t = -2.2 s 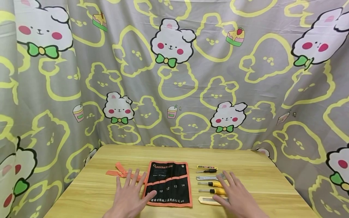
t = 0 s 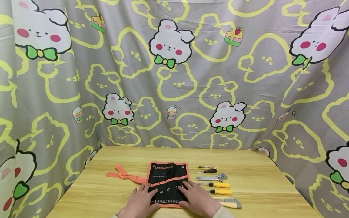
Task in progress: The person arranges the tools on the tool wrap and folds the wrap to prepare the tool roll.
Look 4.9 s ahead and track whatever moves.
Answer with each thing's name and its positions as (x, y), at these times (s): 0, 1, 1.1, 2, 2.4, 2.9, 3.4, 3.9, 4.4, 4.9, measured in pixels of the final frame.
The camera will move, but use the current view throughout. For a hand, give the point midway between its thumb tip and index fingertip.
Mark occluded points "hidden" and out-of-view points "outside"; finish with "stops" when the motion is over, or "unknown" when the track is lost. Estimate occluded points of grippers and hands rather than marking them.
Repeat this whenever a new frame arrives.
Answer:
right hand: (177, 198) (174, 199) (174, 197) (173, 194) stops

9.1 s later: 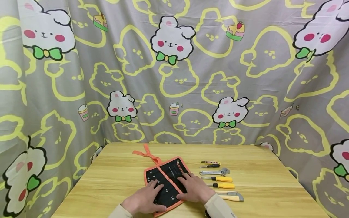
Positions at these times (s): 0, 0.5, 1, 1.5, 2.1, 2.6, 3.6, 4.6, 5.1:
right hand: (177, 189) (177, 191) (178, 191) (179, 191) (178, 192) (178, 192) (199, 184) (225, 196) (229, 202)

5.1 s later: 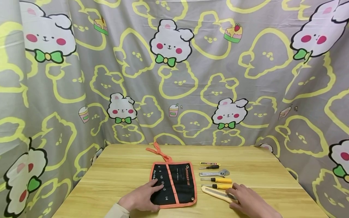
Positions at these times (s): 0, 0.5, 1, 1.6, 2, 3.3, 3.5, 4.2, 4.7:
pale yellow utility knife with gray tip: (221, 195) (220, 194) (220, 197) (215, 195) (210, 195) (199, 197) (198, 198) (194, 198) (190, 198)
right hand: (228, 203) (230, 204) (230, 204) (224, 200) (221, 202) (211, 201) (209, 201) (205, 203) (202, 203)

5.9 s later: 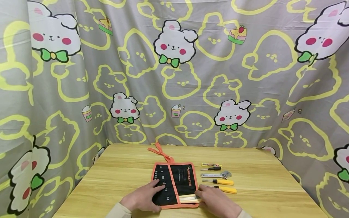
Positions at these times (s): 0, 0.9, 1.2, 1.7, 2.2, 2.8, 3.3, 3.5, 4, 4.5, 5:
right hand: (199, 205) (201, 203) (200, 203) (196, 204) (194, 205) (190, 205) (191, 202) (194, 203) (195, 203) (192, 203) (190, 204)

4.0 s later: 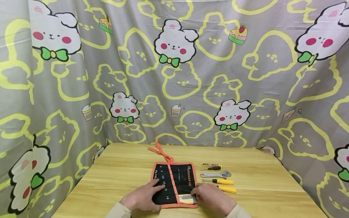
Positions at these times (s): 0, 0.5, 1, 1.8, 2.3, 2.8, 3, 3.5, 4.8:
right hand: (195, 203) (192, 202) (190, 203) (187, 203) (186, 203) (188, 201) (193, 197) (211, 188) (227, 192)

